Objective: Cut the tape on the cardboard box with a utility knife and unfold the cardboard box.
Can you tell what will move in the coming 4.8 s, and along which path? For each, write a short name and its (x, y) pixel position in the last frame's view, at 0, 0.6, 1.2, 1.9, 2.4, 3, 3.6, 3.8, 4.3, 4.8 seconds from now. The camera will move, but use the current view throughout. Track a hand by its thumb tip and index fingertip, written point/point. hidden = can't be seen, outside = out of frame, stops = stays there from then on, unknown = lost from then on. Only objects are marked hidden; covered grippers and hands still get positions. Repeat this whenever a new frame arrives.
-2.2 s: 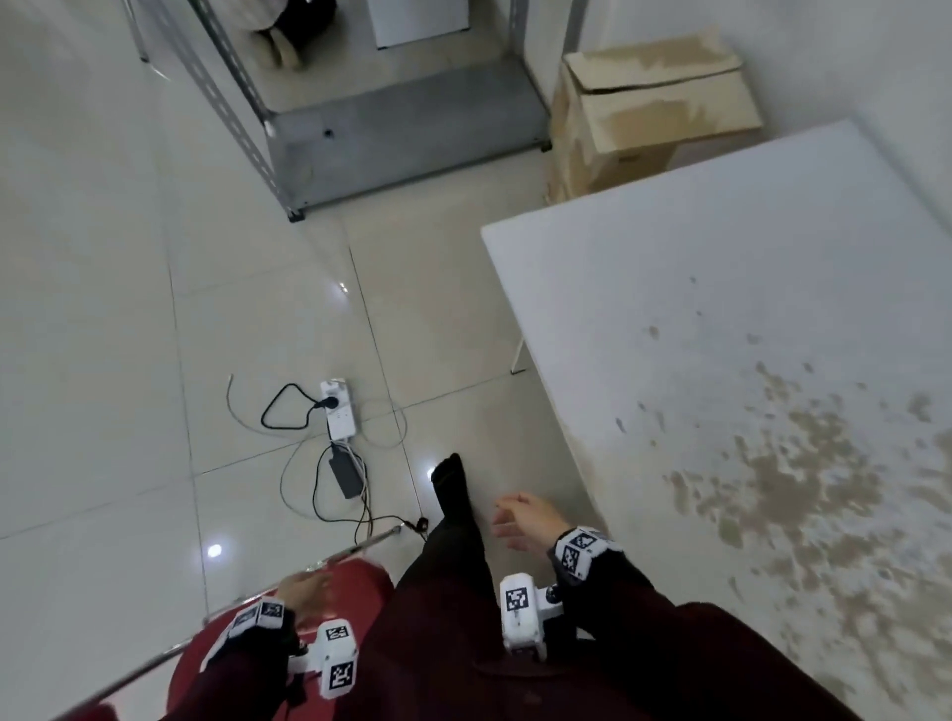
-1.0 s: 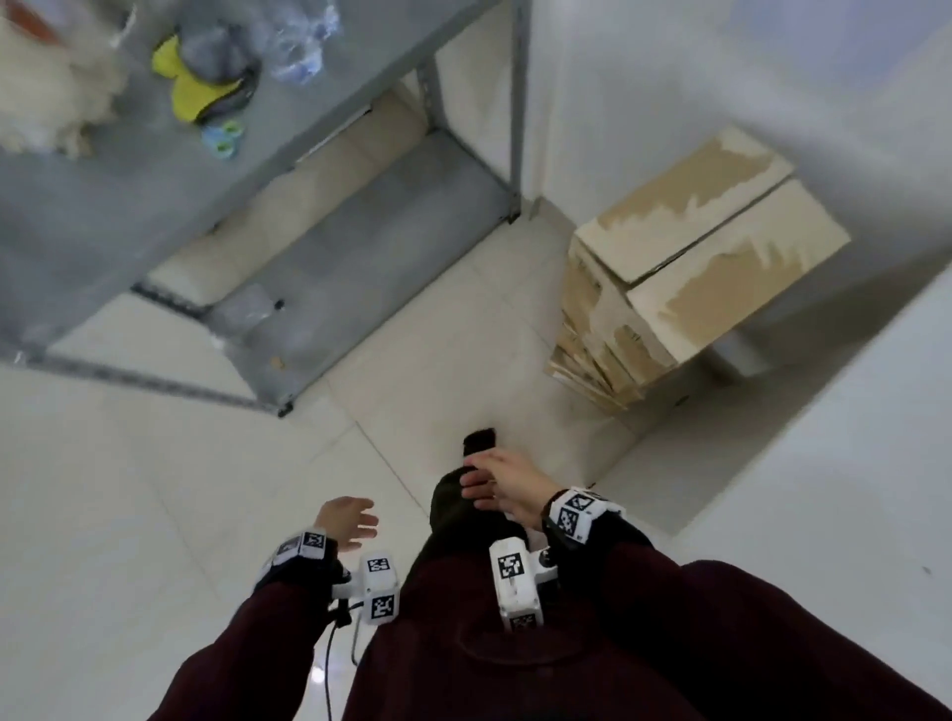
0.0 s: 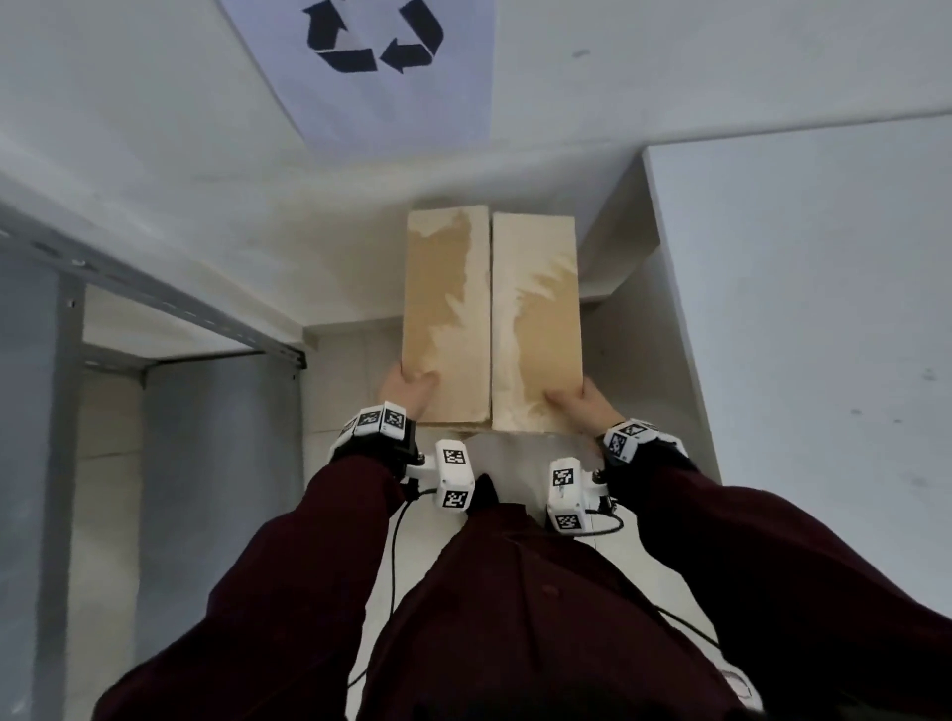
brown PICO cardboard box: (491, 320) (569, 291) outside outside outside outside outside outside outside outside
left hand: (435, 374)/(416, 367) (481, 378)/(442, 362) outside outside outside outside outside outside outside outside
right hand: (541, 392)/(562, 384) (767, 372)/(721, 339) outside outside outside outside outside outside outside outside

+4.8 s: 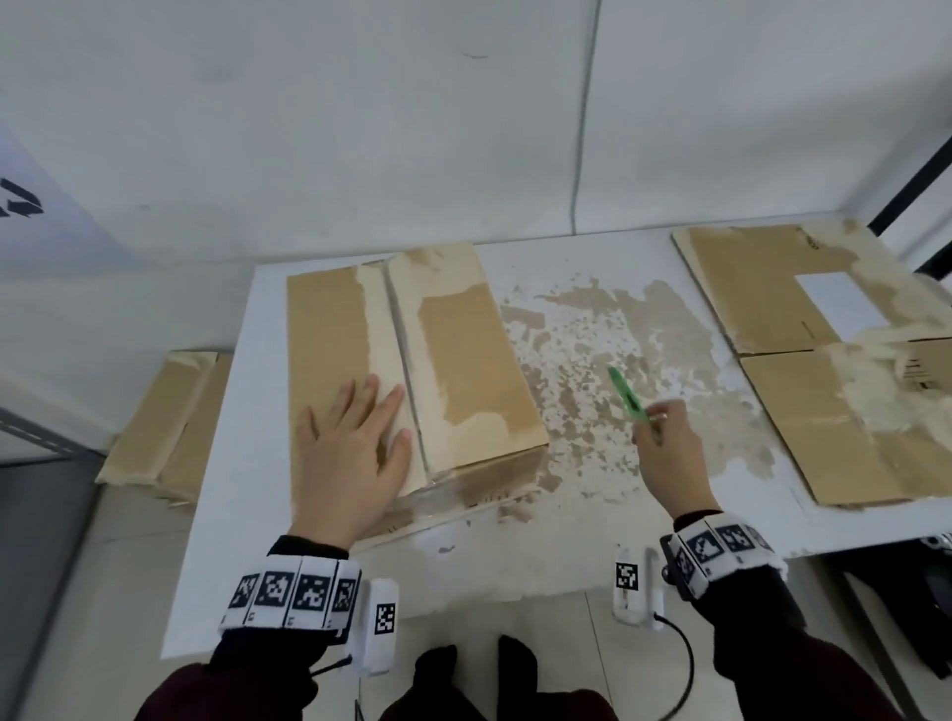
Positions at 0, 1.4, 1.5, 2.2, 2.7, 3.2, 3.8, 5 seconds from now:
brown PICO cardboard box: (409, 379) (380, 372) (385, 379) (392, 388) (391, 389) (389, 386) (386, 384) (398, 383)
green utility knife: (631, 398) (444, 432) (456, 463) (467, 484) (458, 492) (486, 497) (450, 489) (480, 494)
left hand: (407, 431)/(404, 386) (361, 429)/(384, 412) (364, 429)/(384, 412) (413, 453)/(415, 452) (419, 432)/(416, 439) (411, 422)/(409, 434) (413, 418)/(409, 434) (447, 421)/(433, 441)
right hand: (638, 418)/(641, 415) (431, 433)/(418, 432) (449, 467)/(432, 467) (467, 505)/(458, 491) (468, 517)/(460, 520) (495, 519)/(485, 522) (467, 512)/(447, 502) (473, 521)/(468, 497)

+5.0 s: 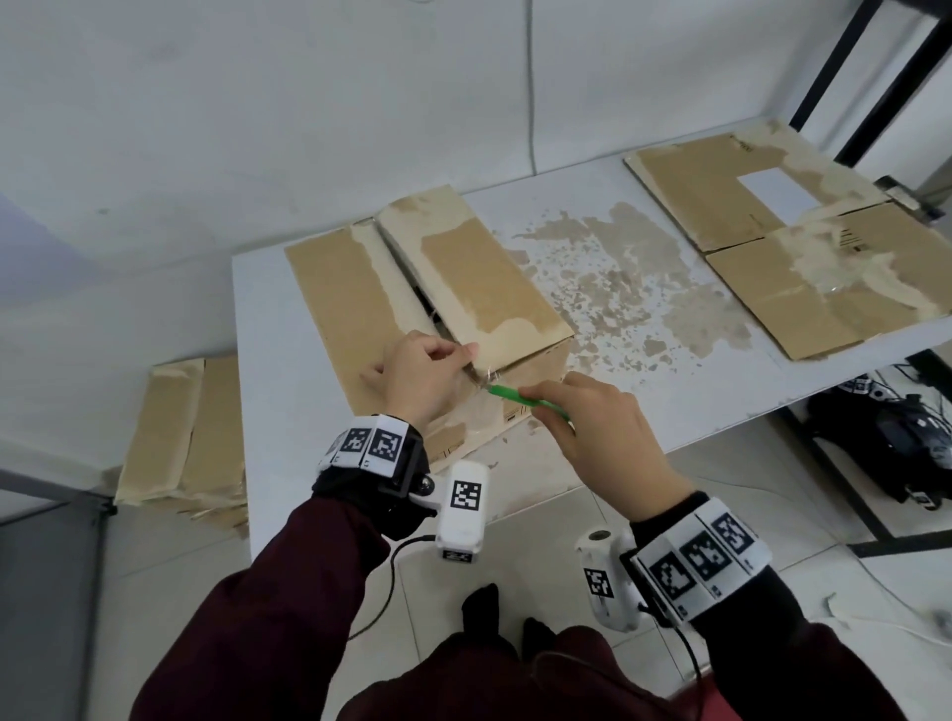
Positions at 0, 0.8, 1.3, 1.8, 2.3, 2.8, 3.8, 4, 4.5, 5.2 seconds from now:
brown PICO cardboard box: (428, 312) (426, 311) (465, 335) (441, 346) (438, 355) (446, 350) (454, 335) (452, 334) (443, 327) (447, 325)
green utility knife: (521, 397) (553, 373) (610, 243) (618, 333) (638, 320) (628, 326) (647, 320) (637, 314) (625, 298) (621, 292)
left hand: (480, 338)/(471, 359) (474, 334)/(464, 356) (386, 360)/(375, 364) (488, 339)/(463, 299) (531, 348)/(510, 337) (533, 333)/(520, 335) (532, 324)/(529, 305) (531, 326)/(529, 308) (527, 310)/(524, 292) (533, 309)/(524, 285)
right hand: (531, 404)/(520, 389) (572, 370)/(555, 375) (610, 261)/(596, 273) (599, 359)/(585, 367) (614, 333)/(591, 325) (601, 335)/(580, 334) (614, 337)/(591, 329) (610, 330)/(586, 323) (609, 315)/(583, 304) (594, 304)/(571, 296)

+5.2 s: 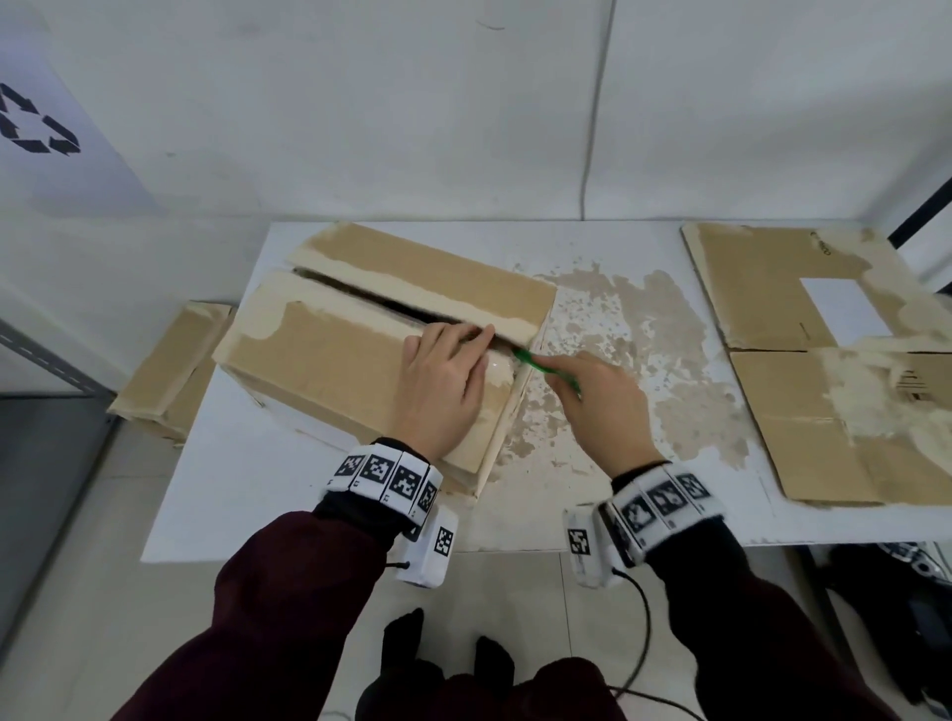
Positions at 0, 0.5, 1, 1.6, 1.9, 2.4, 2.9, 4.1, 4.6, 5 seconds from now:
brown PICO cardboard box: (390, 345) (392, 341) (387, 345) (391, 348) (392, 365) (389, 327) (355, 342) (425, 258) (293, 299) (342, 323)
green utility knife: (544, 367) (646, 435) (649, 472) stops
left hand: (482, 355)/(486, 328) (497, 365)/(488, 341) (496, 352)/(481, 338) (416, 456)/(424, 396) (434, 452)/(411, 420) (449, 451)/(412, 424) (389, 429)/(364, 400) (329, 282)/(308, 193) (368, 296)/(333, 178) (346, 339)/(362, 254)
right hand: (551, 369)/(532, 353) (661, 451)/(658, 448) (519, 373)/(507, 369) (518, 305)/(533, 245) (516, 305)/(530, 285) (395, 362)/(387, 355) (455, 302)/(470, 312) (524, 383)/(583, 321) (393, 474)/(428, 425) (522, 354)/(492, 370)

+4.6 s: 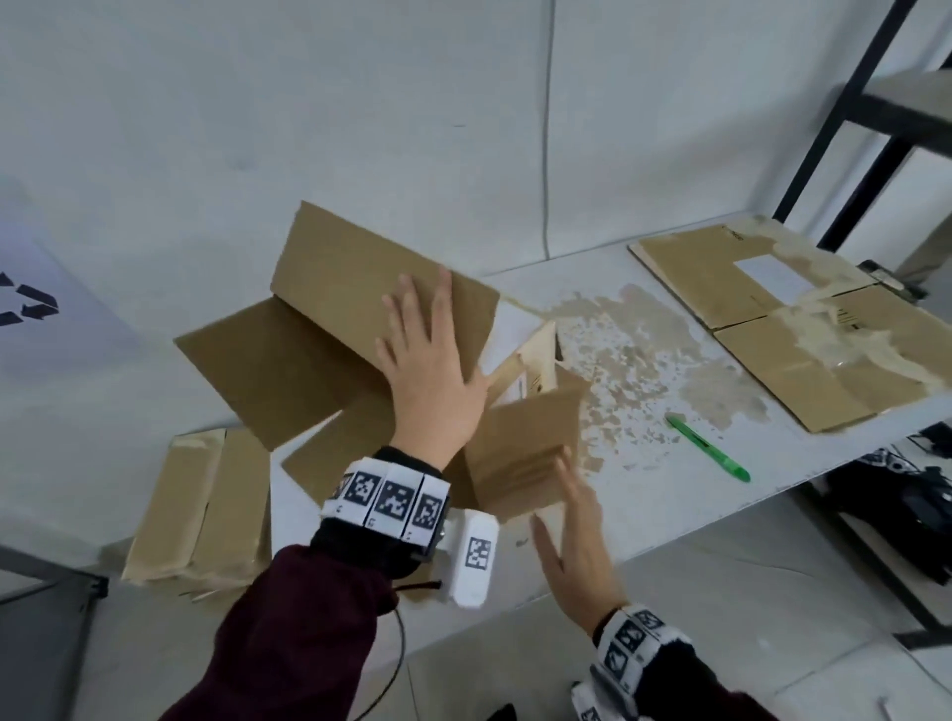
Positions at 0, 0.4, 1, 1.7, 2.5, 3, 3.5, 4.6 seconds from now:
brown PICO cardboard box: (416, 379) (443, 392) (516, 322) (485, 363) (478, 376) (473, 380) (466, 389) (465, 388)
left hand: (478, 358)/(438, 267) (462, 403)/(471, 323) (598, 347)/(514, 261) (515, 357)/(508, 370) (529, 382)/(506, 362) (500, 464)/(447, 430) (451, 368)/(431, 345) (431, 411)/(378, 393)
right hand: (530, 515)/(551, 457) (596, 374)/(566, 397) (617, 251)/(589, 239) (555, 346)/(543, 339) (576, 371)/(579, 380) (528, 445)/(532, 402) (486, 361)/(488, 337) (518, 456)/(523, 411)

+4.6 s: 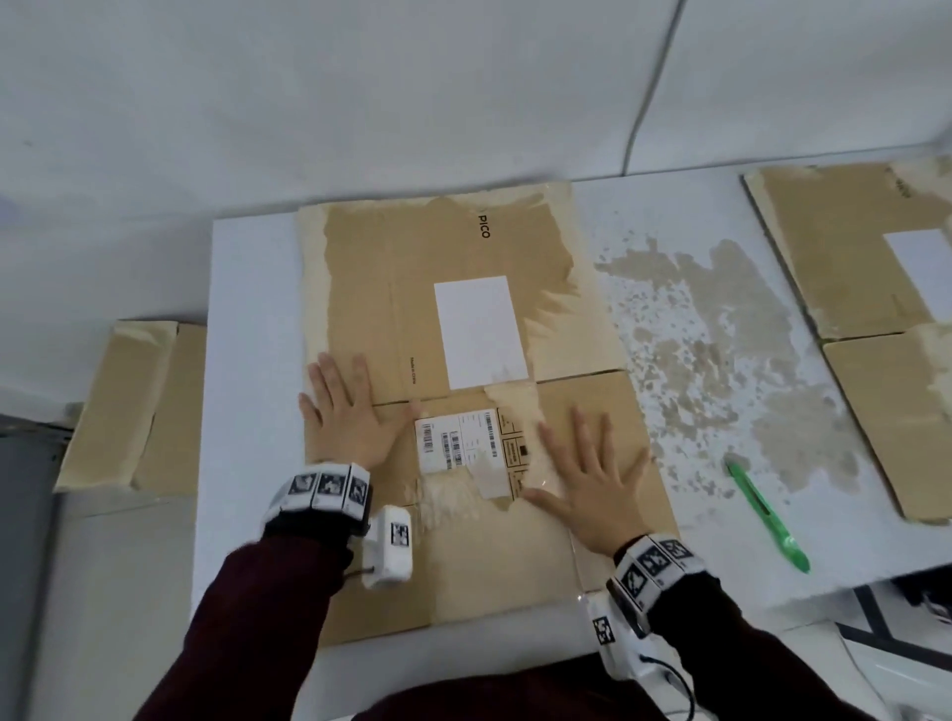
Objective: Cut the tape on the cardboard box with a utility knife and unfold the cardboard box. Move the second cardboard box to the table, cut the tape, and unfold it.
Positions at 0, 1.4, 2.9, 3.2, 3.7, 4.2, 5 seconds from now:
brown PICO cardboard box: (469, 401) outside outside outside hidden hidden hidden
left hand: (419, 398)/(353, 351) (813, 407)/(758, 386) (854, 437)/(844, 482) (687, 553)/(666, 539) outside outside outside
right hand: (522, 488)/(542, 421) outside outside (806, 464)/(779, 442) (571, 703)/(555, 705) outside outside

